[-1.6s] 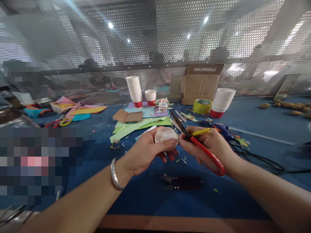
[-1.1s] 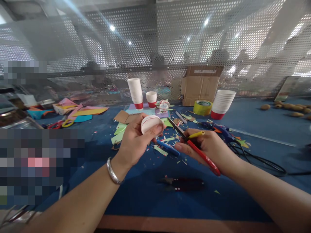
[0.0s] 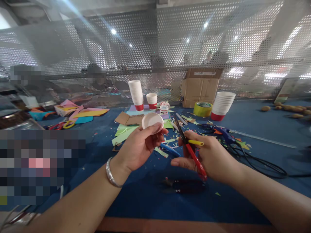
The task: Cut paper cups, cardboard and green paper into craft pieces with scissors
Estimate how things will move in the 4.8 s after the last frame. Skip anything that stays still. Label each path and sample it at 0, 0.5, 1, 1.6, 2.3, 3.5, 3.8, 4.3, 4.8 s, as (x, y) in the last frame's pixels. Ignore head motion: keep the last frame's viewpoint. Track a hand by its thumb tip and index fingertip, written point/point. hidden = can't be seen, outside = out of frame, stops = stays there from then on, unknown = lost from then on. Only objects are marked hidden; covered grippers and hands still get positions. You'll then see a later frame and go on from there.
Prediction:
white paper cup base with red stripes: (153, 123) (163, 136) (157, 137) (161, 140) (162, 142) (164, 146) (163, 136) (168, 142) (169, 140)
scissors with red and yellow handles: (190, 148) (193, 141) (185, 148) (185, 147) (185, 148) (188, 151) (193, 142) (191, 146) (191, 147)
left hand: (162, 124)/(162, 127) (166, 134)/(167, 130) (162, 130)/(159, 140) (163, 136)/(162, 144) (165, 137)/(164, 148) (167, 143)/(164, 151) (170, 135)/(170, 137) (178, 148)/(174, 144) (175, 145)/(175, 143)
right hand: (173, 165)/(182, 149) (177, 147)/(183, 140) (172, 158)/(179, 138) (185, 147)/(180, 136) (190, 143)/(182, 139) (190, 143)/(186, 146) (180, 142)/(187, 141) (177, 147)/(182, 143) (179, 147)/(181, 145)

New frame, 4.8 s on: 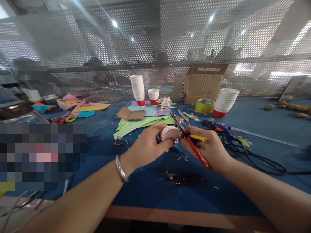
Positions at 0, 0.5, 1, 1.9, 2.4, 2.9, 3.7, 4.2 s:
white paper cup base with red stripes: (170, 135) (157, 120) (154, 120) (157, 124) (150, 122) (152, 125) (158, 122) (165, 129)
scissors with red and yellow handles: (191, 142) (188, 143) (188, 145) (193, 149) (191, 142) (194, 158) stops
small dark thread snips: (184, 179) (184, 179) (184, 179) (184, 179) (184, 179) (184, 179) (179, 143) (179, 136)
left hand: (176, 140)/(176, 138) (156, 123)/(163, 116) (153, 123)/(158, 113) (161, 127)/(161, 121) (158, 121)/(151, 121) (155, 116)/(159, 118) (162, 123)/(163, 115) (170, 141)/(171, 122)
right hand: (180, 142)/(181, 140) (172, 151)/(178, 147) (172, 153)/(180, 153) (171, 156)/(186, 161) (188, 143)/(190, 139) (181, 159)/(178, 151) (180, 153)/(188, 153) (177, 140)/(182, 147)

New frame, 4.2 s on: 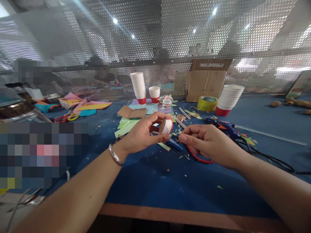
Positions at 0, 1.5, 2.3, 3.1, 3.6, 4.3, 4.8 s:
white paper cup base with red stripes: (166, 127) (168, 133) (169, 132) (171, 133) (168, 132) (174, 138) (173, 141)
small dark thread snips: (180, 135) (183, 136) (183, 136) (184, 137) (184, 137) (188, 139) (190, 141)
left hand: (171, 139)/(172, 120) (175, 144)/(175, 127) (177, 143)/(176, 125) (177, 145)/(178, 126) (173, 140)/(177, 124) (180, 145)/(180, 147) (180, 145)/(174, 151)
right hand: (179, 139)/(184, 145) (178, 141)/(186, 148) (178, 141)/(188, 149) (178, 143)/(189, 152) (177, 142)/(191, 152) (183, 144)/(181, 138) (186, 144)/(184, 144)

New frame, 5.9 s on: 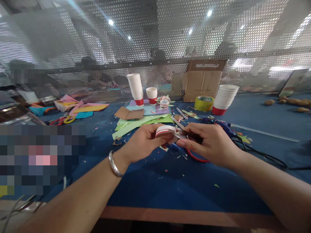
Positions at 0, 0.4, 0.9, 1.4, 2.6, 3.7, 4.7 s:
white paper cup base with red stripes: (166, 133) (168, 139) (168, 141) (169, 145) (172, 145) (170, 141) (169, 141)
small dark thread snips: (188, 135) (189, 139) (188, 143) (188, 144) (187, 142) (184, 142) (184, 142)
left hand: (175, 137)/(175, 138) (175, 144)/(176, 142) (177, 147)/(175, 147) (178, 149)/(181, 140) (183, 155)/(175, 152) (177, 148)/(172, 149) (178, 146)/(174, 148)
right hand: (176, 141)/(188, 142) (177, 146)/(186, 144) (177, 150)/(189, 149) (175, 154)/(186, 148) (179, 152)/(191, 146) (177, 151)/(187, 148) (179, 150)/(190, 150)

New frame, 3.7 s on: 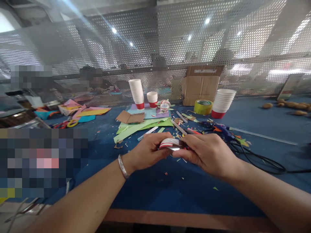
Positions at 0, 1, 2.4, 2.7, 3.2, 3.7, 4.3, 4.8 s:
white paper cup base with red stripes: (170, 144) (169, 144) (170, 144) (170, 145) (170, 143) (170, 143) (170, 149) (169, 151)
left hand: (176, 151)/(171, 152) (177, 149)/(173, 151) (178, 149)/(171, 151) (175, 152)/(171, 153) (177, 150)/(172, 151) (179, 146)/(173, 148) (180, 150)/(178, 151) (178, 152)/(173, 154)
right hand: (176, 154)/(186, 151) (178, 152)/(189, 153) (175, 151)/(188, 149) (175, 153)/(186, 152) (175, 150)/(186, 150) (176, 147)/(189, 152) stops

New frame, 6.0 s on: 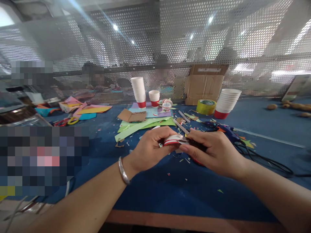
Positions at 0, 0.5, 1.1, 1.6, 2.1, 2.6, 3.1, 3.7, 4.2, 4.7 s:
white paper cup base with red stripes: (173, 140) (173, 142) (173, 143) (173, 144) (174, 143) (174, 143) (174, 143) (172, 143) (171, 148) (167, 150)
left hand: (183, 146)/(179, 146) (182, 145)/(177, 146) (182, 148)/(174, 152) (184, 150)/(176, 153) (185, 147)/(170, 150) (184, 147)/(175, 150) (184, 148)/(175, 151) (182, 141)/(175, 140) (184, 141)/(177, 147) (181, 146)/(177, 149)
right hand: (181, 146)/(196, 153) (181, 147)/(196, 155) (181, 149)/(194, 157) (179, 149)/(190, 157) (179, 144)/(193, 155) (179, 146)/(189, 155) (178, 146)/(193, 155) (180, 140)/(197, 146) (180, 144)/(186, 151) (177, 150)/(185, 156)

